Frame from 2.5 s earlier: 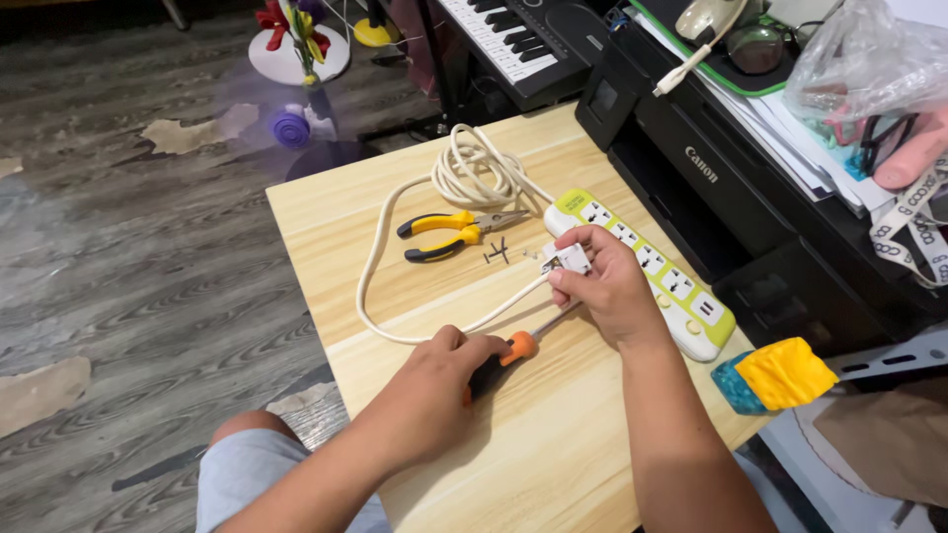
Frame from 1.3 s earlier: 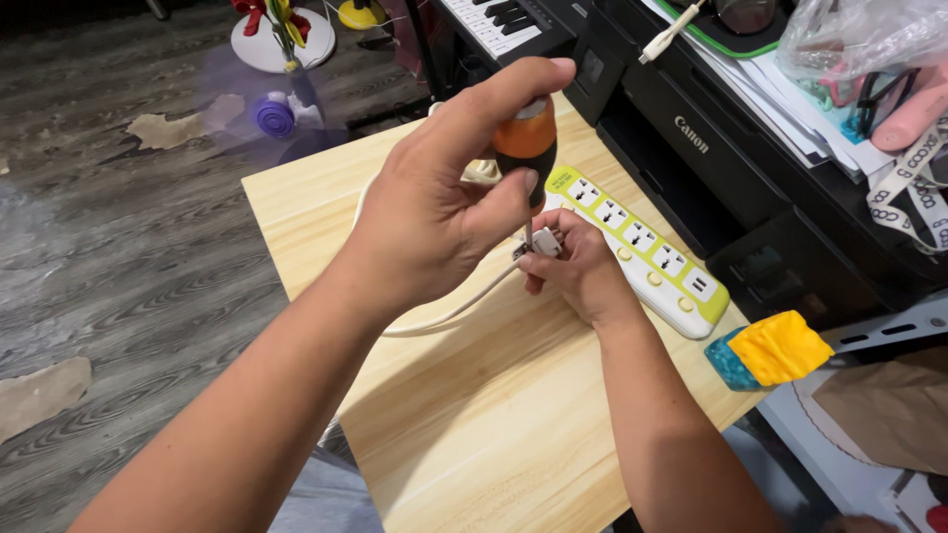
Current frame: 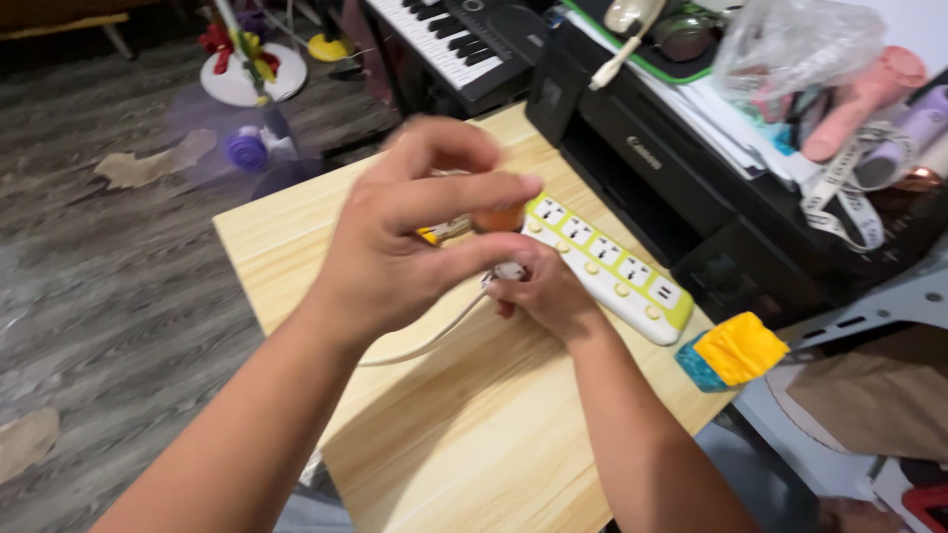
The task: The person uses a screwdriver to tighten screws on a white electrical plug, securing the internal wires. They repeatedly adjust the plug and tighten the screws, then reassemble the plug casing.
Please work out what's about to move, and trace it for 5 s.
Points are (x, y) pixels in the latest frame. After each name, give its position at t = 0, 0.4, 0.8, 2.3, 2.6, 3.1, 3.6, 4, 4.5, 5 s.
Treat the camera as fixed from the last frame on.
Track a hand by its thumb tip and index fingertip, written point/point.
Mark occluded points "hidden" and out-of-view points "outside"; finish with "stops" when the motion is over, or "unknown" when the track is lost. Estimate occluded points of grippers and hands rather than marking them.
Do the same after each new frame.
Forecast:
orange and black screwdriver: (499, 221) (516, 202) (533, 195) (519, 203) (509, 208) (520, 212) (509, 217) (505, 219) (506, 213) (509, 211)
left hand: (523, 248)/(532, 180) (527, 228)/(542, 165) (528, 210)/(554, 151) (539, 235)/(560, 171) (529, 242)/(546, 173) (522, 237)/(559, 181) (526, 257)/(548, 189) (520, 260)/(541, 190) (519, 236)/(551, 180) (514, 251)/(546, 182)

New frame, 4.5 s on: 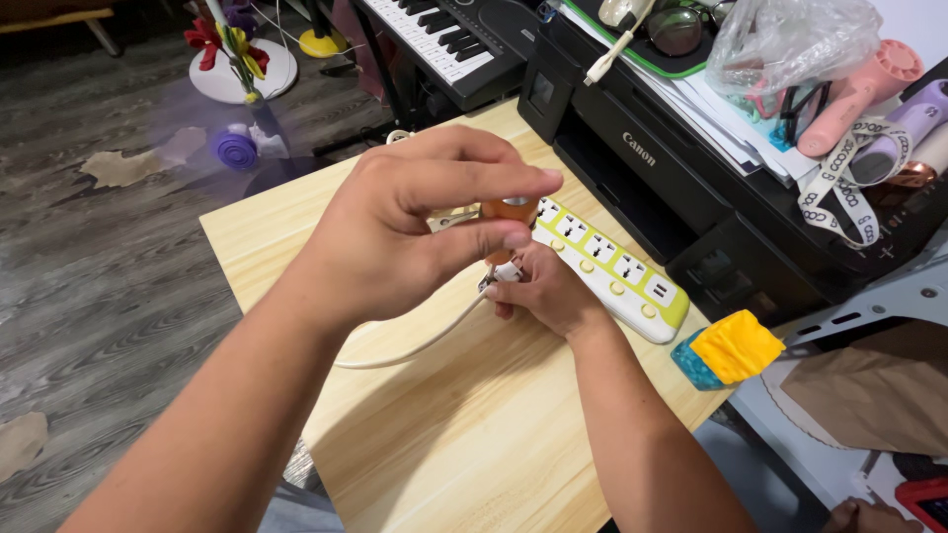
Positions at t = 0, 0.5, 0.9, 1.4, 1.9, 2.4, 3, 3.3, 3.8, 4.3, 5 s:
orange and black screwdriver: (508, 215) (512, 213) (514, 211) (519, 212) (519, 212) (519, 208) (513, 195) (491, 173) (494, 197) (500, 199) (516, 219)
left hand: (522, 238)/(554, 181) (517, 254)/(549, 183) (523, 253)/(562, 171) (514, 251)/(570, 169) (510, 254)/(567, 168) (512, 253)/(566, 159) (503, 238)/(555, 130) (491, 212)/(522, 94) (493, 227)/(525, 127) (497, 230)/(529, 135) (523, 235)/(569, 177)
right hand: (487, 288)/(488, 272) (487, 287)/(487, 274) (488, 290)/(482, 264) (486, 291)/(481, 267) (486, 292)/(480, 265) (486, 292)/(485, 275) (487, 289)/(482, 263) (500, 296)/(487, 261) (506, 293)/(485, 263) (503, 290)/(486, 267) (504, 285)/(497, 287)

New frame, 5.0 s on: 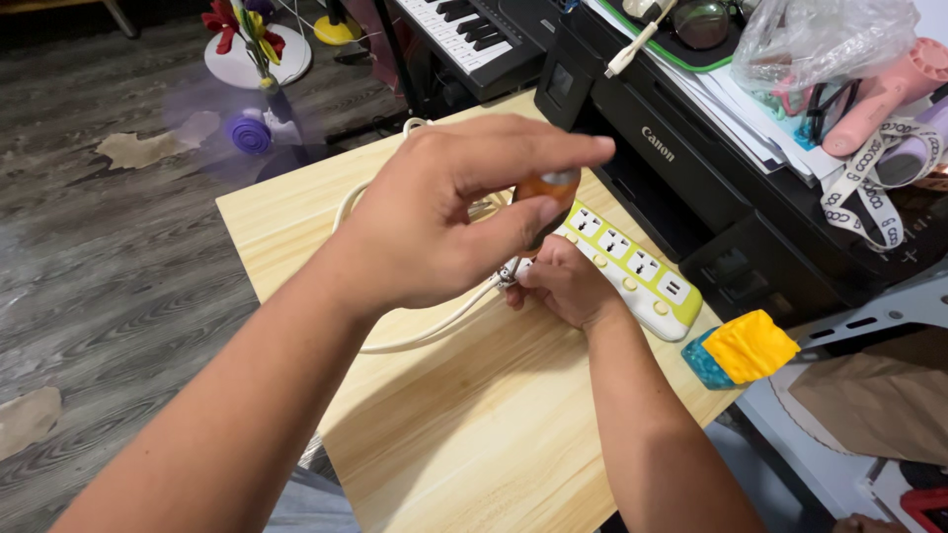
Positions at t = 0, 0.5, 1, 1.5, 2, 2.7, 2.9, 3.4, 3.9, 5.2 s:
orange and black screwdriver: (545, 198) (543, 204) (529, 204) (550, 211) (545, 199) (549, 220) (541, 218) (541, 212) (544, 217) (545, 208)
white electrical plug with cord: (514, 271) (511, 271) (511, 270) (514, 276) (515, 267) (513, 270) (511, 268) (511, 268) (512, 268) (501, 250)
left hand: (552, 215)/(603, 156) (563, 237)/(592, 180) (562, 244)/(578, 184) (552, 230)/(603, 186) (559, 225)/(603, 163) (538, 225)/(589, 184) (547, 230)/(591, 181) (568, 256)/(586, 195) (539, 230)/(588, 181) (553, 248)/(591, 156)
right hand: (518, 271)/(511, 272) (519, 269)/(507, 274) (526, 269)/(513, 262) (525, 269)/(511, 267) (527, 263)/(516, 275) (526, 261)/(516, 268) (523, 261)/(510, 271) (525, 248)/(516, 258) (527, 255)/(516, 253) (526, 242)/(507, 249)

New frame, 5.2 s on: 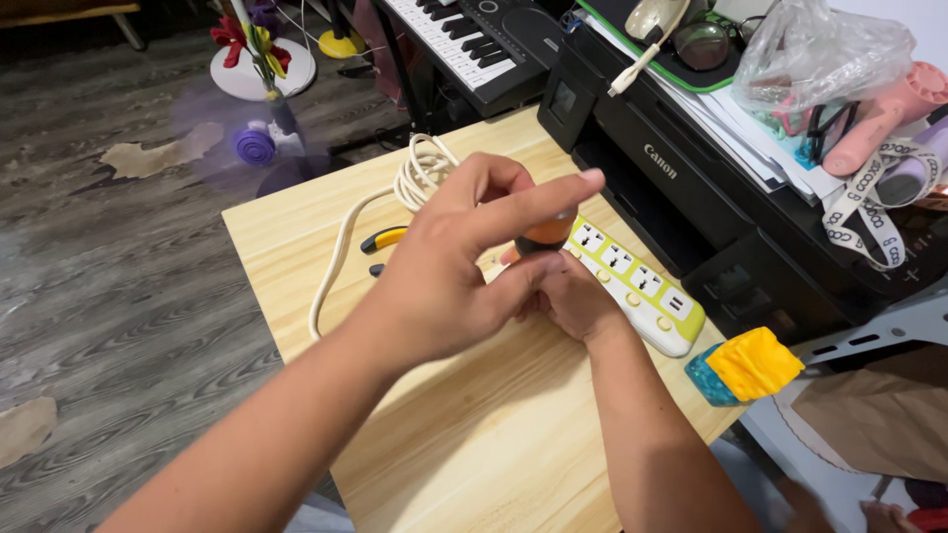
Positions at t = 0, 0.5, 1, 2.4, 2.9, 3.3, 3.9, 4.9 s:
orange and black screwdriver: (545, 234) (545, 245) (553, 254) (535, 240) (413, 346) (497, 374) (512, 374) (512, 374)
white electrical plug with cord: (501, 268) (502, 272) (503, 277) (498, 276) (527, 263) (538, 259) (525, 269) (510, 268)
left hand: (553, 271)/(590, 184) (543, 280)/(584, 211) (547, 295)/(604, 220) (555, 285)/(586, 188) (389, 364)/(346, 322) (495, 407)/(445, 387) (491, 305)/(476, 285) (494, 294)/(494, 269)
right hand: (525, 260)/(507, 267) (522, 260)/(510, 267) (524, 267)/(512, 253) (518, 270)/(508, 267) (542, 267)/(524, 246) (526, 277)/(533, 244) (535, 280)/(519, 250) (531, 269)/(510, 239)

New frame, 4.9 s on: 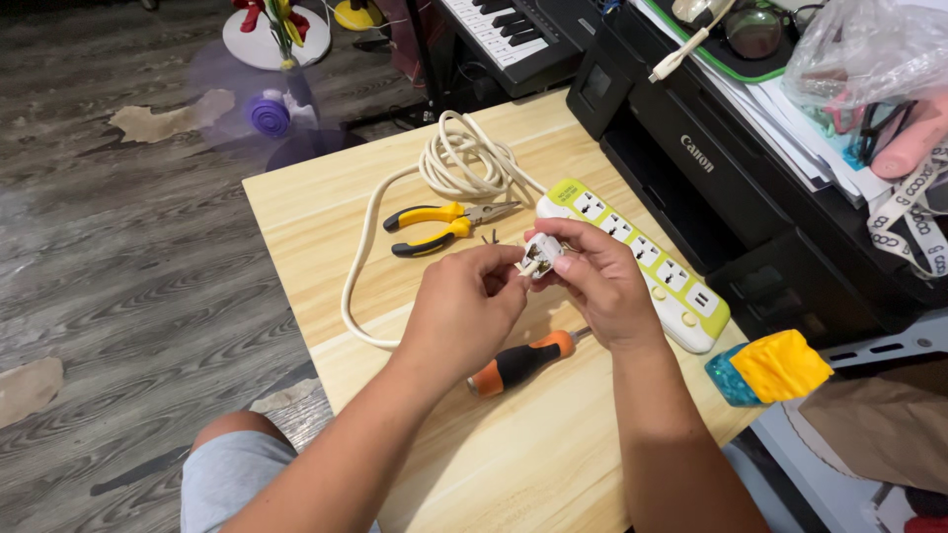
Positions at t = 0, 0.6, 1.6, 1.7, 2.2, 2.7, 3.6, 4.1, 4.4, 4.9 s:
white electrical plug with cord: (539, 256) (546, 265) (578, 266) (578, 265) (566, 266) (564, 269) (527, 224) stops
left hand: (522, 282)/(523, 256) (531, 283)/(524, 289) (515, 252)/(524, 247) (516, 251)/(519, 252) (530, 249)/(535, 246) (538, 275)/(547, 266) (510, 232)/(513, 227) (512, 243)/(520, 235) stops
right hand: (559, 258)/(539, 227) (560, 278)/(554, 228) (586, 264)/(575, 244) (586, 263)/(574, 243) (580, 269)/(563, 243) (570, 264)/(553, 244) (526, 224)/(503, 204) (530, 225)/(505, 206) (529, 226)/(503, 209) (521, 240)/(504, 208)

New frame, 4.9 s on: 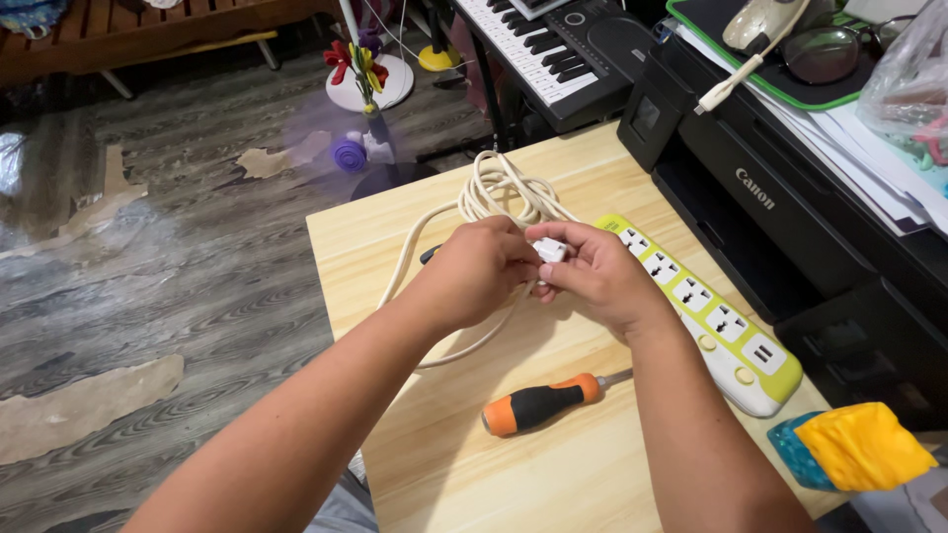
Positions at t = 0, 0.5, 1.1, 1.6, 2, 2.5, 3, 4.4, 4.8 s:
left hand: (531, 276)/(539, 268) (523, 274)/(532, 263) (525, 273)/(530, 267) (524, 277)/(535, 272) (524, 286)/(528, 282) (521, 278)/(525, 284) (522, 285)/(528, 278) (527, 276)/(524, 274) (526, 273)/(529, 267)

